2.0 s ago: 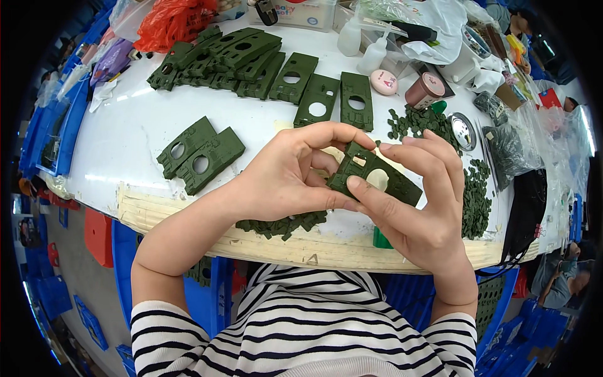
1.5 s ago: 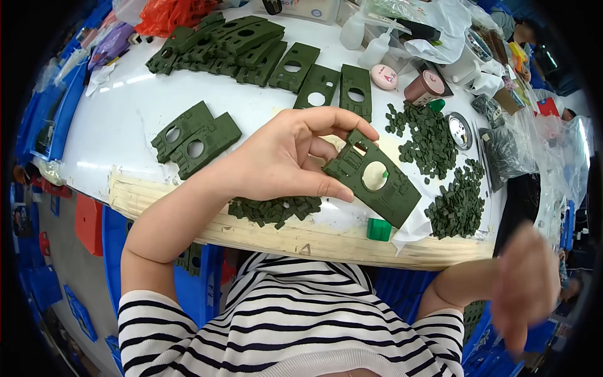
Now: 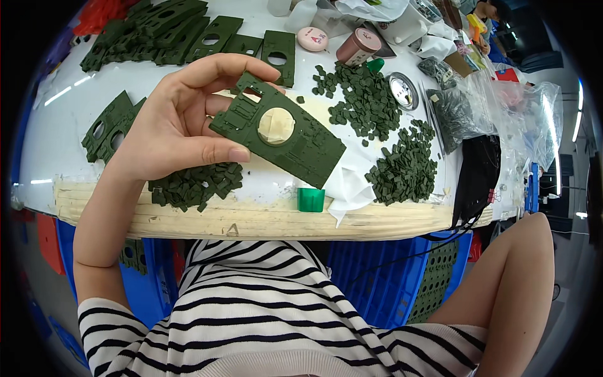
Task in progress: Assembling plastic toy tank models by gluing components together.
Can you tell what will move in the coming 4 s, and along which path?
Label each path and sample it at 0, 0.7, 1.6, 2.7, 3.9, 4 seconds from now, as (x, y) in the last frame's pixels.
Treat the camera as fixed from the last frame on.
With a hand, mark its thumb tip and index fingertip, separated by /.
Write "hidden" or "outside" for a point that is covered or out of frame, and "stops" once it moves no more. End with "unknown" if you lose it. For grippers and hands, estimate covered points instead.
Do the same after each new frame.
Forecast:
green toy tank hull: (280, 130) (277, 125) (238, 149) (230, 137) (249, 134) (244, 134)
small green plastic hatch piece: hidden hidden hidden (430, 115) (330, 96) (321, 98)
left hand: (247, 160)/(268, 69) (247, 151)/(265, 59) (197, 113)/(256, 67) (215, 68)/(273, 78) (234, 75)/(277, 71) (230, 73)/(275, 76)
right hand: outside outside (429, 131)/(436, 131) (434, 117)/(439, 115) (339, 101)/(329, 81) (330, 113)/(324, 81)

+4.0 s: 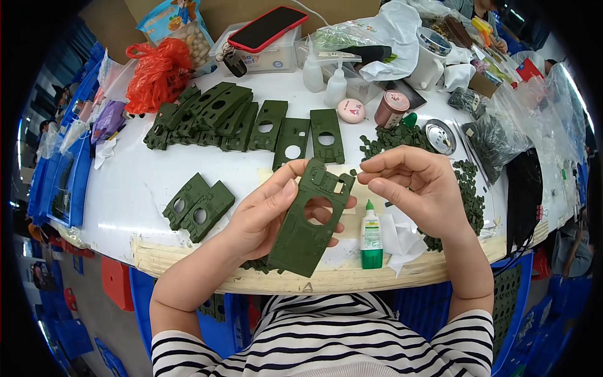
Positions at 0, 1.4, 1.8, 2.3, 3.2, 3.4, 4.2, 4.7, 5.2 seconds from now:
green toy tank hull: (311, 217) (287, 175) (298, 181) (304, 186) (311, 193) (311, 193) (312, 196) (301, 183) (298, 187)
small green plastic hatch piece: (365, 179) (366, 187) (365, 185) (361, 201) (352, 219) (351, 220) (351, 220) (343, 207) (345, 204)
left hand: (292, 176)/(326, 162) (304, 190)/(305, 141) (313, 205)/(312, 152) (320, 212)/(321, 157) (330, 223)/(334, 167) (331, 224)/(334, 168) (331, 228)/(335, 172) (321, 211)/(321, 153) (317, 217)/(318, 147)
right hand: (373, 190)/(365, 163) (372, 187)/(361, 175) (371, 189)/(365, 180) (369, 205)/(372, 197) (363, 223)/(364, 216) (362, 224)/(364, 217) (360, 223)/(364, 217) (359, 231)/(351, 207) (354, 234)/(345, 205)

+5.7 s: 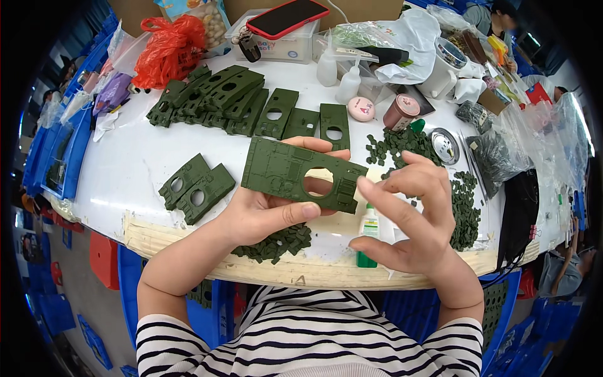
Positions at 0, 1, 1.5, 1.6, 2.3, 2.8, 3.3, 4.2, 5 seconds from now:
green toy tank hull: (303, 175) (321, 181) (226, 166) (165, 148) (153, 173) (152, 167) (155, 168) (179, 161) (137, 294)
pair of green toy tank hulls: (196, 188) (196, 188) (196, 188) (196, 188) (196, 188) (196, 188) (196, 188) (203, 190) (156, 302)
left hand: (319, 209)/(327, 142) (320, 224)/(322, 123) (218, 197)/(202, 131) (163, 172)/(144, 127) (152, 190)/(141, 164) (135, 168)/(159, 156) (151, 156)/(150, 148) (195, 202)/(178, 186) (158, 312)/(148, 312)
right hand: (349, 244)/(360, 187) (366, 216)/(378, 172) (356, 229)/(366, 168) (364, 219)/(371, 167) (360, 207)/(362, 185) unknown

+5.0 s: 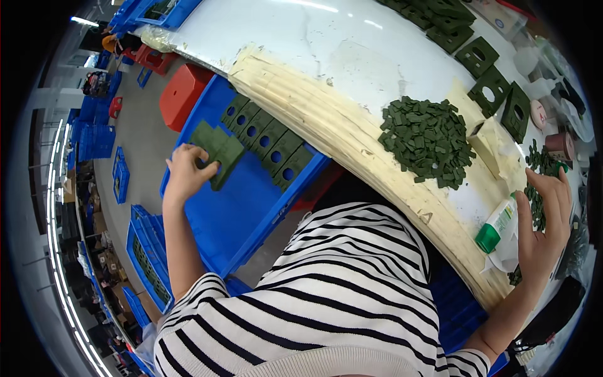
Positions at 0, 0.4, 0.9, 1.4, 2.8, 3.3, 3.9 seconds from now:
green toy tank hull: (202, 139) (239, 176) (239, 179) (202, 125) hidden hidden hidden
pair of green toy tank hulls: (222, 155) (258, 197) stops
green toy tank hull: (453, 3) (453, 3) (453, 3) (453, 3) (453, 3) (450, 4) (536, 86)
white and green glue bottle: (497, 224) (497, 224) (497, 224) (497, 224) (497, 224) (497, 224) (511, 229)
left hand: (215, 167)/(203, 162) (254, 211)/(241, 199) (232, 191)/(227, 187) (199, 137)/(194, 133) (275, 13)/(270, 2) (440, 12)/outside (502, 94)/(526, 54)
right hand: (526, 193)/(533, 176) (527, 184)/(532, 169) (522, 185)/(528, 171) (517, 188)/(524, 173) (513, 190)/(524, 179) (580, 189)/(582, 191) (504, 240)/(524, 220)

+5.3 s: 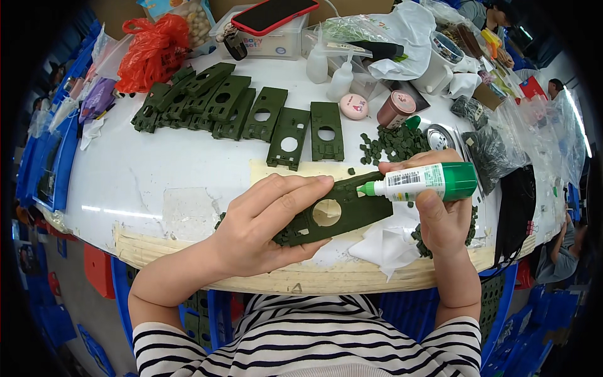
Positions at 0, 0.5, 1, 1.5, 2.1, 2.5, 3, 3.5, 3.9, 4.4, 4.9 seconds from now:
green toy tank hull: (334, 209) (334, 209) (334, 210) (335, 209) (334, 209) (334, 208) (310, 192) (340, 256) stops
white and green glue bottle: (420, 183) (420, 184) (419, 184) (420, 181) (420, 183) (419, 185) (417, 194) (395, 210) stops
right hand: (413, 196)/(410, 162) (412, 196)/(410, 164) (410, 197)/(410, 164) (420, 192)/(413, 162) (413, 196)/(409, 167) (412, 196)/(410, 166) (441, 204)/(399, 176) (390, 235)/(387, 187) (391, 231)/(387, 186) (386, 233)/(387, 188) (391, 235)/(389, 189)

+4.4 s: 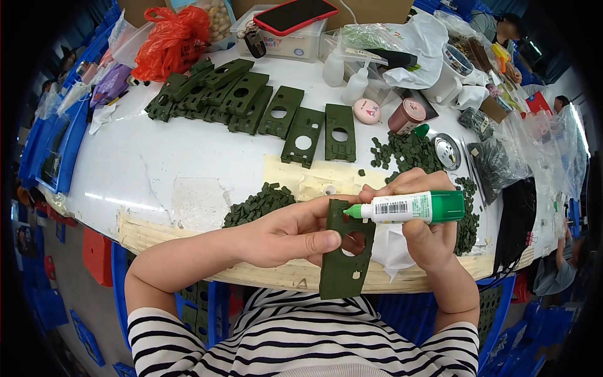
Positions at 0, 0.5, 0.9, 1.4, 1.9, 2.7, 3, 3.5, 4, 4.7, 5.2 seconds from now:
white and green glue bottle: (407, 207) (408, 206) (407, 210) (406, 211) (407, 213) (410, 210) (432, 194) stops
left hand: (341, 236)/(361, 198) (342, 236)/(362, 197) (344, 234)/(364, 195) (345, 235)/(366, 196) (340, 233)/(367, 201) (343, 232)/(368, 200) (339, 227)/(364, 189) (340, 228)/(368, 185) (340, 226)/(368, 185) (338, 224)/(367, 185) (336, 220)/(368, 185)
right hand: (396, 228)/(398, 187) (401, 230)/(400, 188) (397, 236)/(399, 189) (392, 234)/(396, 191) (401, 236)/(397, 192) (408, 233)/(400, 187) (450, 208)/(421, 173) (434, 213)/(419, 179) (429, 213)/(418, 180) (434, 211)/(420, 178) (441, 212)/(418, 178)

